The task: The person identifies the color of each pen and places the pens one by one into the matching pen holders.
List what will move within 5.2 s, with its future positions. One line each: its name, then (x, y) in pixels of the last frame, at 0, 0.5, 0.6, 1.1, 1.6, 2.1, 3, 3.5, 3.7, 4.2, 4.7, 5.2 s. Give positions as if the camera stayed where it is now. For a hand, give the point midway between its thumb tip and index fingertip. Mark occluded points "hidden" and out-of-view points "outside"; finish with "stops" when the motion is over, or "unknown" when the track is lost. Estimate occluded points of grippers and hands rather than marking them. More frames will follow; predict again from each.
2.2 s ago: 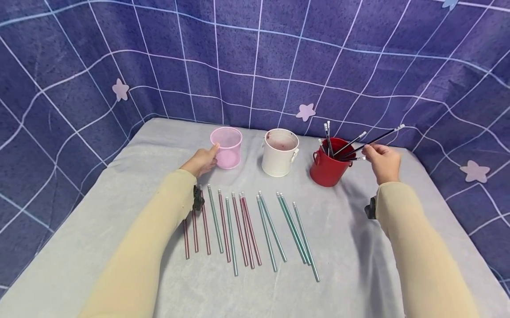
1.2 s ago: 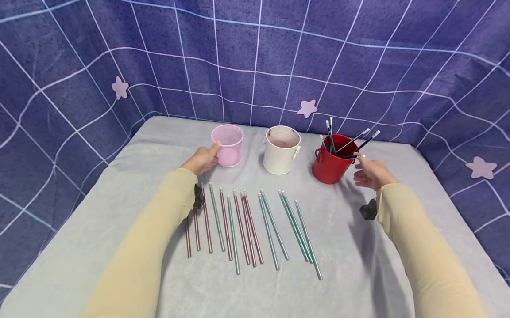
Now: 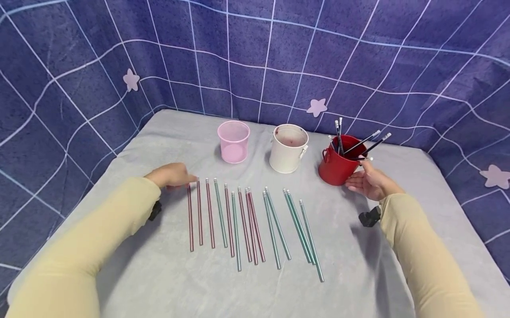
red pencil: (190, 218) (191, 216) (190, 216) (185, 213) (195, 182) (203, 145) (177, 83) (196, 94) (205, 99) (216, 110) (224, 130) (224, 135)
left hand: (186, 184) (184, 196) (185, 196) (182, 189) (189, 161) (187, 133) (150, 70) (170, 86) (183, 92) (199, 103) (211, 120) (211, 129)

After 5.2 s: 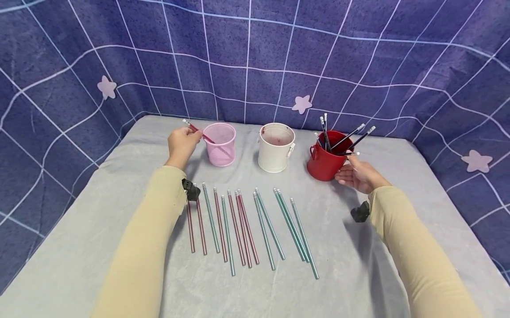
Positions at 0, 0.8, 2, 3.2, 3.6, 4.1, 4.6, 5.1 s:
red pencil: (190, 224) (190, 224) (185, 219) (184, 166) (187, 140) (187, 105) (199, 110) (206, 125)
left hand: (194, 133) (182, 186) (177, 211) (183, 164) (184, 142) (185, 107) (195, 110) (201, 122)

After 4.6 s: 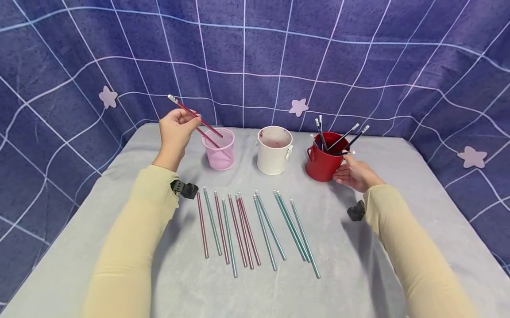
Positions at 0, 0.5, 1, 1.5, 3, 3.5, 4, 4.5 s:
red pencil: (196, 117) (203, 130) (211, 141) (207, 140) (207, 145) stops
red pencil: (202, 223) (202, 223) (202, 223) (202, 223) (202, 223) (202, 223) (199, 223) (187, 225)
left hand: (192, 117) (199, 128) (202, 138) (199, 139) (192, 190) (188, 205) stops

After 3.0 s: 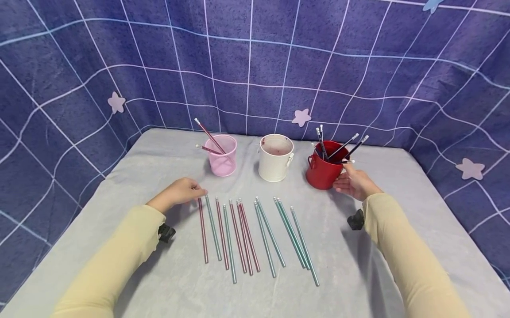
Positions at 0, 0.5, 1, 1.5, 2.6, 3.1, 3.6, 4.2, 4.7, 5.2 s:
red pencil: (202, 229) (202, 229) (202, 228) (190, 229) (185, 146) (180, 119) (190, 127) (201, 135) (209, 142) (210, 145)
left hand: (196, 195) (192, 210) (191, 213) (190, 212) (175, 137) (166, 113) (175, 123) (190, 130) (197, 138) (195, 140)

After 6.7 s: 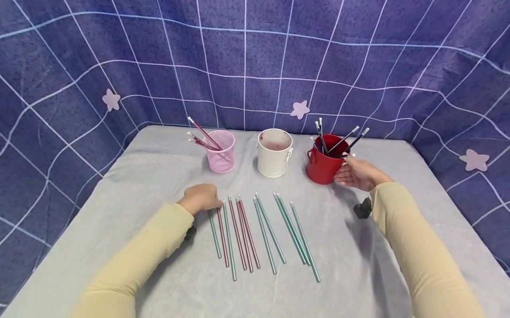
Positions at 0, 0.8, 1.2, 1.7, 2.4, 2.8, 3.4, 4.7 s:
red pencil: (222, 232) (219, 225) (215, 196) (204, 143) (204, 111) (209, 128) (220, 142) hidden
left hand: (211, 205) (216, 199) (209, 170) (186, 120) (186, 104) (195, 119) (211, 137) (221, 195)

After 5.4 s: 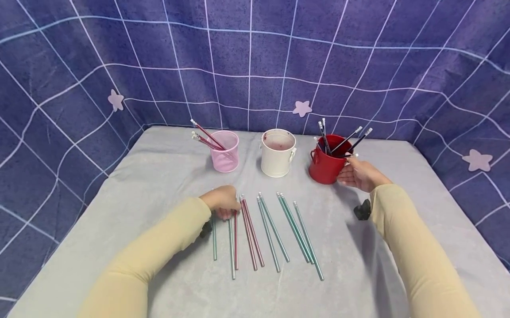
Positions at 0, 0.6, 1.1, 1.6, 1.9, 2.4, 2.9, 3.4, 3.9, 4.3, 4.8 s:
red pencil: (236, 233) (234, 198) (213, 130) (203, 106) (206, 112) (213, 123) (220, 134) (219, 139) (212, 139) stops
left hand: (230, 209) (226, 178) (200, 120) (190, 97) (193, 103) (200, 115) (209, 127) (208, 136) (205, 144) (215, 166) (236, 196)

